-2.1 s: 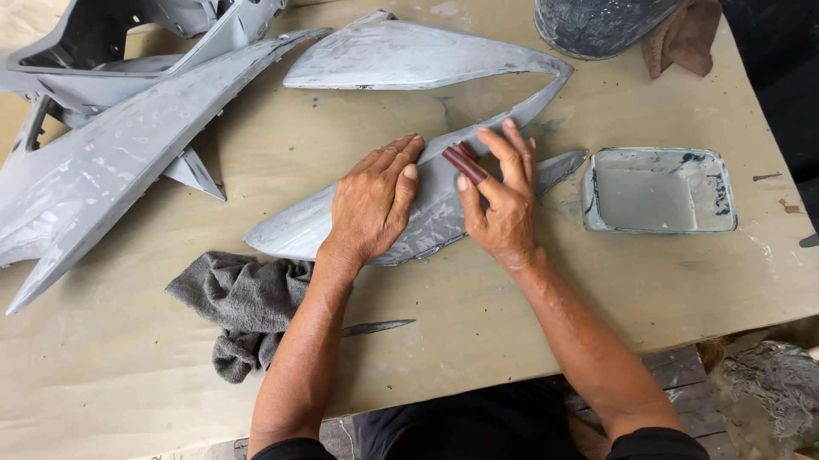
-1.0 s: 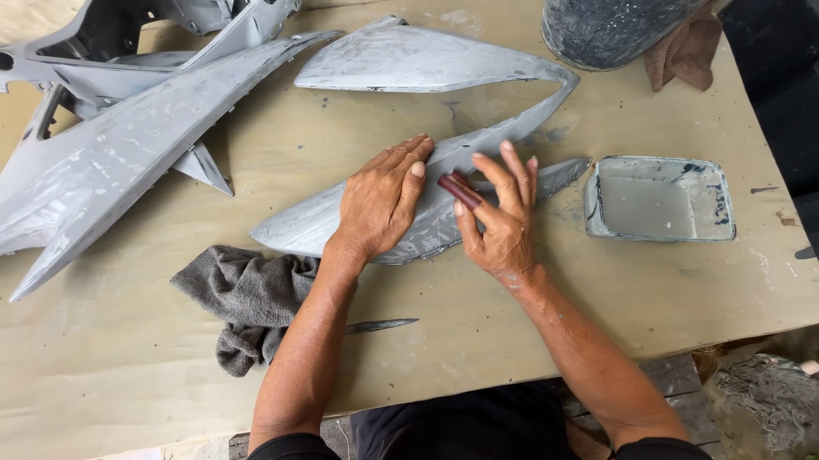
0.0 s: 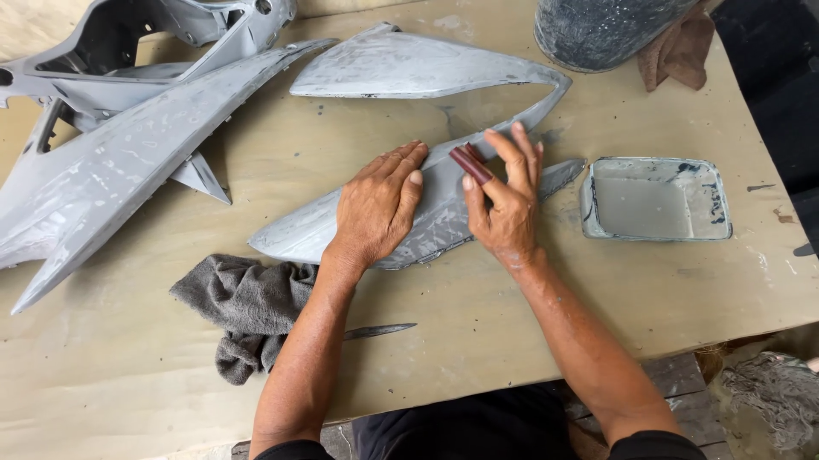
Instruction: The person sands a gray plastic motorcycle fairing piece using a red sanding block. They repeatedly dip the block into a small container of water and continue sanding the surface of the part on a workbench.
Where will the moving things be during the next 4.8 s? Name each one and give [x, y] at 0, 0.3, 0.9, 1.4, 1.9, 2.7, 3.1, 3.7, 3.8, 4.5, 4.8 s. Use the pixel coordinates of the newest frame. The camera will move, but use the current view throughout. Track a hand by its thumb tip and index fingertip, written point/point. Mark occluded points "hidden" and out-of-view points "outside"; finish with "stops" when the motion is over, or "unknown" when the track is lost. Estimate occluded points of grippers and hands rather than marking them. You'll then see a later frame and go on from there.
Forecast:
red sanding block: [472, 164] [478, 161] [456, 176] [469, 159] [447, 172] [463, 181] [462, 184] [443, 210] [459, 195] [473, 197] [489, 193]
left hand: [415, 176]/[425, 149] [426, 189]/[423, 148] [429, 196]/[422, 150] [430, 196]/[422, 150] [430, 196]/[422, 149] [421, 183]/[423, 149] [416, 178]/[424, 149] [413, 175]/[427, 149] [414, 175]/[429, 149] [424, 181]/[427, 149] [440, 192]/[430, 147]
right hand: [467, 176]/[463, 156] [474, 171]/[470, 154] [456, 182]/[450, 163] [463, 173]/[460, 157] [443, 185]/[440, 168] [461, 196]/[456, 179] [462, 193]/[458, 178] [446, 219]/[444, 208] [458, 207]/[454, 191] [466, 210]/[463, 198] [483, 204]/[482, 191]

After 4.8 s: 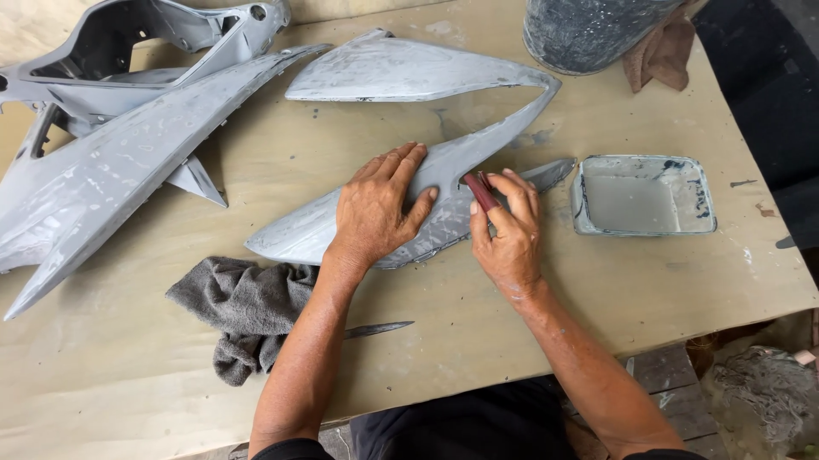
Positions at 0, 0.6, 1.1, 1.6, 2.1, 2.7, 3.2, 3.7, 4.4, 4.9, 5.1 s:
red sanding block: [481, 192] [477, 196] [479, 196] [464, 201] [481, 195] [485, 193] [519, 185] [620, 184] [622, 178] [466, 173] [428, 188]
left hand: [433, 191]/[422, 148] [440, 199]/[419, 148] [437, 197]/[418, 148] [437, 197]/[418, 149] [433, 190]/[419, 148] [434, 191]/[420, 149] [443, 193]/[431, 147] [606, 227]/[620, 200] [607, 225]/[596, 196] [423, 174]/[424, 146] [391, 176]/[372, 152]
right hand: [475, 203]/[474, 190] [471, 205]/[470, 193] [474, 206]/[471, 196] [450, 212]/[455, 199] [474, 203]/[471, 194] [479, 200]/[478, 193] [515, 190]/[507, 196] [619, 195]/[628, 204] [630, 191]/[639, 197] [468, 187]/[470, 181] [427, 202]/[420, 186]

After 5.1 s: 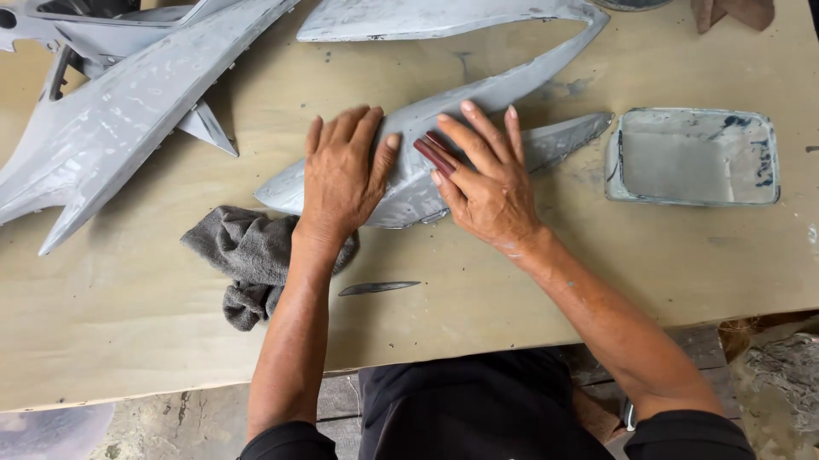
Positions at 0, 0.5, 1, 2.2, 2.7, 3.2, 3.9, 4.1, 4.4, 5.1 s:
red sanding block: [436, 153] [463, 159] [465, 164] [510, 106] [506, 112] [487, 131] [473, 146] [507, 118] [493, 129] [478, 162]
gray forked fairing piece: [433, 156] [446, 153] [447, 152] [439, 156] [440, 156] [448, 155] stops
left hand: [396, 138]/[379, 111] [432, 136]/[415, 109] [428, 140]/[419, 107] [429, 142]/[412, 114] [428, 148]/[416, 115] [430, 148]/[419, 115] [430, 148]/[421, 113] [431, 146]/[421, 114] [432, 148]/[422, 115] [420, 145]/[424, 115]
right hand: [434, 169]/[429, 150] [460, 171]/[459, 152] [467, 172]/[460, 147] [506, 117]/[501, 120] [500, 128]/[498, 108] [478, 145]/[478, 123] [468, 159]/[465, 132] [499, 135]/[498, 108] [486, 139]/[487, 114] [481, 165]/[471, 150]

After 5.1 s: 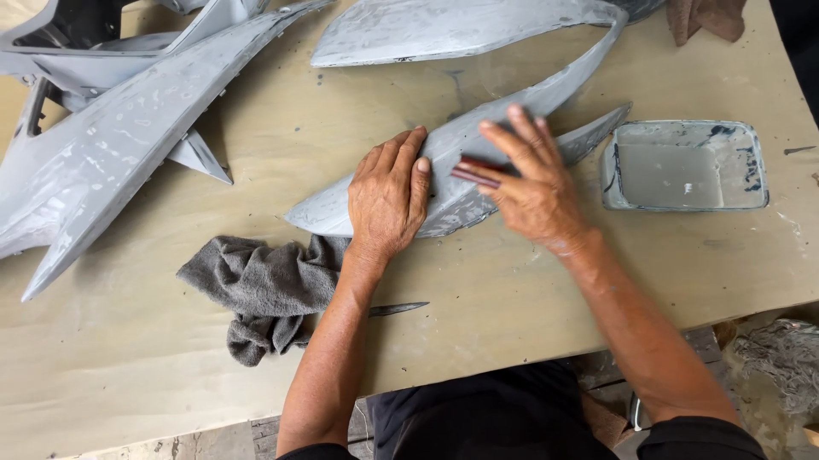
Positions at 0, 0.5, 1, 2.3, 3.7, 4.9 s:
red sanding block: [477, 172] [489, 177] [471, 188] [442, 147] [464, 110] [491, 95]
gray forked fairing piece: [454, 167] [449, 169] [447, 168] [440, 172] stops
left hand: [424, 160]/[423, 129] [422, 161]/[421, 130] [424, 160]/[421, 128] [422, 166]/[408, 125] [401, 165]/[385, 121] [402, 157]/[394, 127]
right hand: [481, 176]/[470, 161] [490, 182]/[476, 171] [471, 196]/[459, 178] [442, 157]/[443, 149] [464, 120]/[468, 120] [491, 101]/[499, 113]

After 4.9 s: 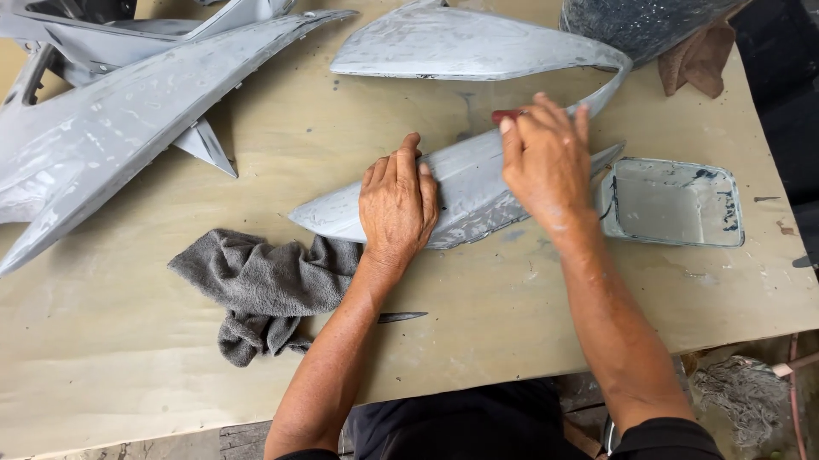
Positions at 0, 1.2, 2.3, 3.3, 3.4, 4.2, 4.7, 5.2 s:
red sanding block: [508, 118] [465, 161] [492, 160] [498, 154] [464, 176] [497, 154] [487, 157] [458, 165]
right hand: [509, 124]/[513, 136] [464, 171]/[460, 158] [487, 171]/[485, 152] [494, 168]/[490, 146] [461, 187]/[458, 166] [493, 167]/[489, 147] [483, 168]/[480, 152] [456, 174]/[452, 161]

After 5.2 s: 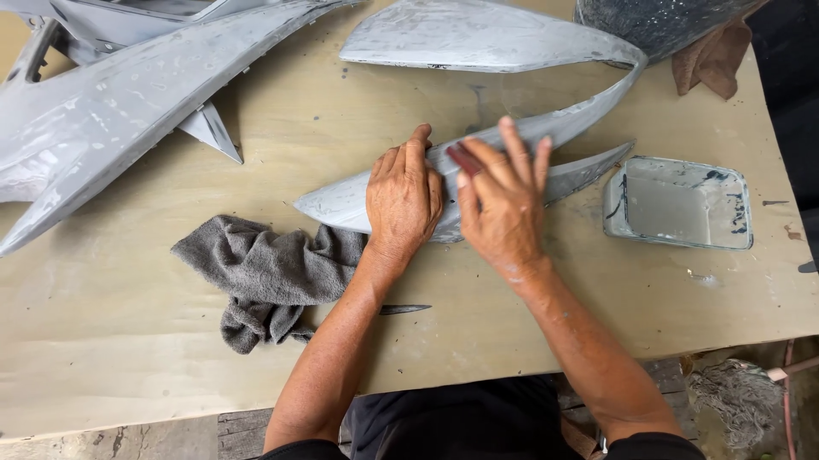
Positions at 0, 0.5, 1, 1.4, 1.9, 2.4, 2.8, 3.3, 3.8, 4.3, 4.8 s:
red sanding block: [465, 158] [456, 161] [459, 153] [448, 157] [448, 154] [455, 147] [452, 146] [459, 136] [446, 137] [443, 137] [447, 150]
left hand: [424, 164]/[427, 128] [424, 165]/[426, 129] [416, 168]/[417, 125] [411, 171]/[414, 125] [397, 162]/[404, 147] [394, 165]/[399, 140] stops
right hand: [462, 167]/[459, 154] [452, 173]/[450, 166] [461, 161]/[457, 152] [451, 166]/[448, 159] [450, 168]/[447, 159] [454, 160]/[451, 146] [454, 158]/[452, 150] [462, 149]/[464, 150] [447, 147]/[455, 154] [445, 146]/[452, 151] [449, 161]/[446, 150]

